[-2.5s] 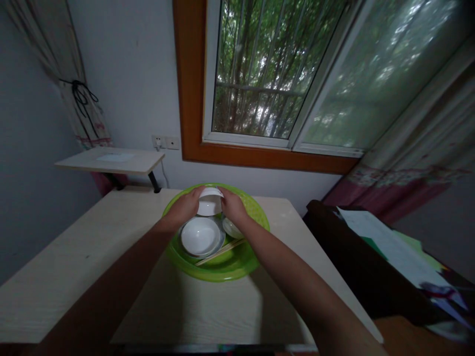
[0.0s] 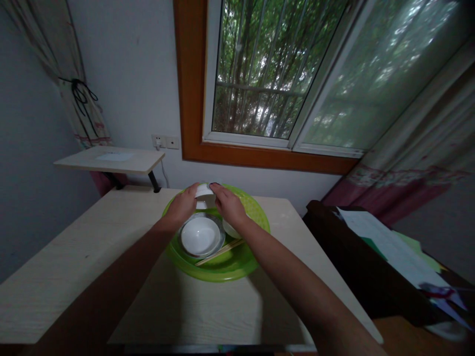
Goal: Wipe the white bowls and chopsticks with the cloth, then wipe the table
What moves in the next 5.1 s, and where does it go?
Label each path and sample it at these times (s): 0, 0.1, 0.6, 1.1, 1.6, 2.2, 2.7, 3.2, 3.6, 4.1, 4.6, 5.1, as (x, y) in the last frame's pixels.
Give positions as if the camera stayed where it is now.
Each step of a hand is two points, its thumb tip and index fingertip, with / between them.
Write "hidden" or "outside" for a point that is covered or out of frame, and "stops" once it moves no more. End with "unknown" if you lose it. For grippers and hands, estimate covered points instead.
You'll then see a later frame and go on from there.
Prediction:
gray-blue cloth: (212, 185) (211, 182) (217, 198) (222, 213) (211, 188) (216, 203) (220, 214) (220, 211) (210, 188) (212, 192) (223, 201) (222, 217)
left hand: (193, 198)/(199, 185) (193, 197)/(199, 184) (193, 200)/(201, 185) (196, 200)/(203, 189) (193, 199)/(198, 191) (193, 198)/(199, 190) (196, 198)/(200, 190) (192, 202)/(199, 191) (191, 200)/(197, 194) (192, 199)/(197, 194) (192, 198)/(198, 190) (195, 199)/(201, 187)
right hand: (218, 200)/(208, 186) (216, 201)/(206, 187) (222, 201)/(214, 187) (223, 198)/(215, 190) (215, 204)/(206, 189) (217, 203)/(213, 188) (222, 198)/(215, 191) (222, 202)/(215, 189) (215, 205)/(206, 190) (214, 205)/(207, 189) (219, 203)/(214, 190) (221, 198)/(214, 195)

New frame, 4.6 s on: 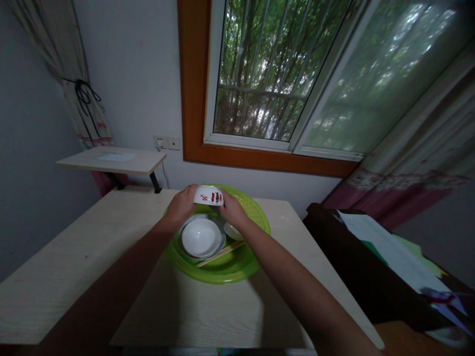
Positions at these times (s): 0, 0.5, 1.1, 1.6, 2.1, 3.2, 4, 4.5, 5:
white bowl with red and black pattern: (209, 197) (210, 197) (211, 198) (208, 199) (209, 203) (208, 201) (208, 219) (199, 234) (202, 235)
gray-blue cloth: (223, 203) (222, 219) (222, 215) (215, 190) hidden (224, 217) (230, 200) (226, 207) (228, 217)
left hand: (193, 199)/(199, 191) (196, 200)/(202, 189) (195, 203)/(203, 187) (196, 200)/(202, 189) (199, 195)/(201, 185) (199, 192)/(200, 192) (209, 206)/(206, 212) (203, 220)/(202, 221) (198, 221)/(202, 218)
right hand: (220, 204)/(215, 192) (222, 199)/(214, 197) (223, 201)/(217, 192) (219, 203)/(212, 189) (222, 196)/(218, 190) (220, 194)/(217, 192) (235, 186)/(231, 188) (235, 201)/(228, 197) (231, 215)/(224, 211)

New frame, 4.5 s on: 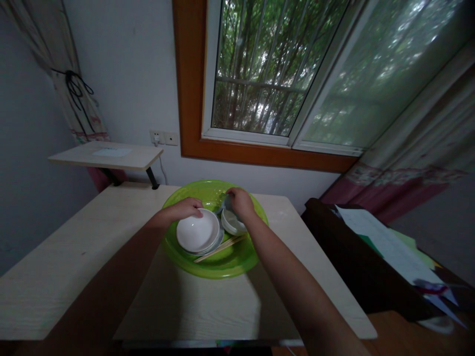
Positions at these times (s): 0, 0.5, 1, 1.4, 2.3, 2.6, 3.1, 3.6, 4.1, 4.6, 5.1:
white bowl: (234, 222) (234, 222) (234, 222) (234, 221) (216, 194) (213, 196) (204, 194) (207, 196) (206, 196) (205, 194) (204, 193)
gray-blue cloth: (224, 203) (227, 213) (228, 216) (223, 206) (220, 197) (217, 200) (223, 191) (202, 201) (203, 200) (205, 193) (200, 202)
left hand: (202, 216)/(200, 217) (196, 217)/(201, 214) (199, 215)/(205, 212) (200, 219)/(203, 218) (205, 194)/(209, 195) (203, 192)/(206, 189) (194, 185)/(196, 189) stops
right hand: (234, 196)/(226, 193) (229, 211)/(222, 206) (231, 206)/(228, 208) (233, 203)/(229, 202) (230, 191)/(230, 189) (224, 193)/(225, 192) (233, 184)/(232, 182) (203, 212)/(196, 206) (199, 223)/(195, 210) (196, 216)/(203, 195) (198, 220)/(198, 211)

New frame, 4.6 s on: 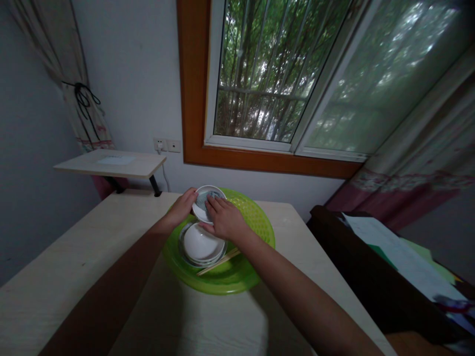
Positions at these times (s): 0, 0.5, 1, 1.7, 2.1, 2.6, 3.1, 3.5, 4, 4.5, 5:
gray-blue cloth: (208, 202) (203, 211) (205, 205) (200, 209) (204, 205) (205, 210) (201, 206) (203, 207) (202, 202) (209, 200) (209, 199)
right hand: (199, 226)/(206, 204) (200, 230)/(201, 220) (198, 230)/(199, 205) (200, 229)/(200, 219) (197, 230)/(199, 207) (200, 226)/(210, 220) (196, 232)/(196, 211) (203, 218)/(206, 211) (200, 230)/(196, 215) (205, 215)/(210, 210) (204, 220)/(203, 204)

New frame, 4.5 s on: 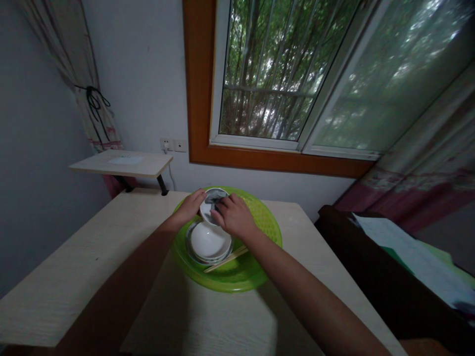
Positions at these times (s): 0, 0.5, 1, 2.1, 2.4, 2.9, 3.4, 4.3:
gray-blue cloth: (215, 199) (216, 198) (215, 206) (216, 200) (216, 200) (211, 212) (212, 207) (212, 203)
left hand: (206, 194)/(210, 198) (207, 194)/(210, 198) (202, 191)/(206, 193) (200, 189)/(204, 190) (200, 189)/(204, 192) (201, 190)/(205, 190) (202, 190)/(205, 189) (204, 193)/(209, 194)
right hand: (212, 213)/(217, 209) (211, 218)/(210, 203) (208, 224)/(216, 216) (220, 213)/(214, 209) (222, 211)/(216, 204) (217, 226)/(210, 214) (217, 221)/(213, 215) (206, 224)/(204, 206)

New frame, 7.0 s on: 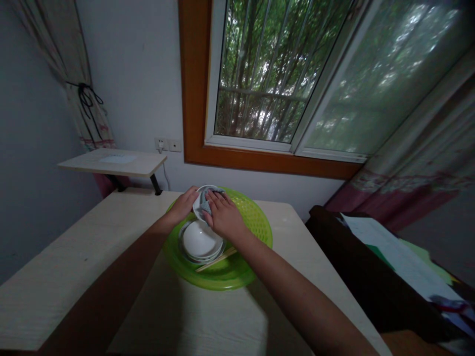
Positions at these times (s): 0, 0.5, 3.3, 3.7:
right hand: (203, 213)/(206, 196) (206, 216)/(210, 215) (213, 209)/(213, 201) (210, 217)/(212, 215)

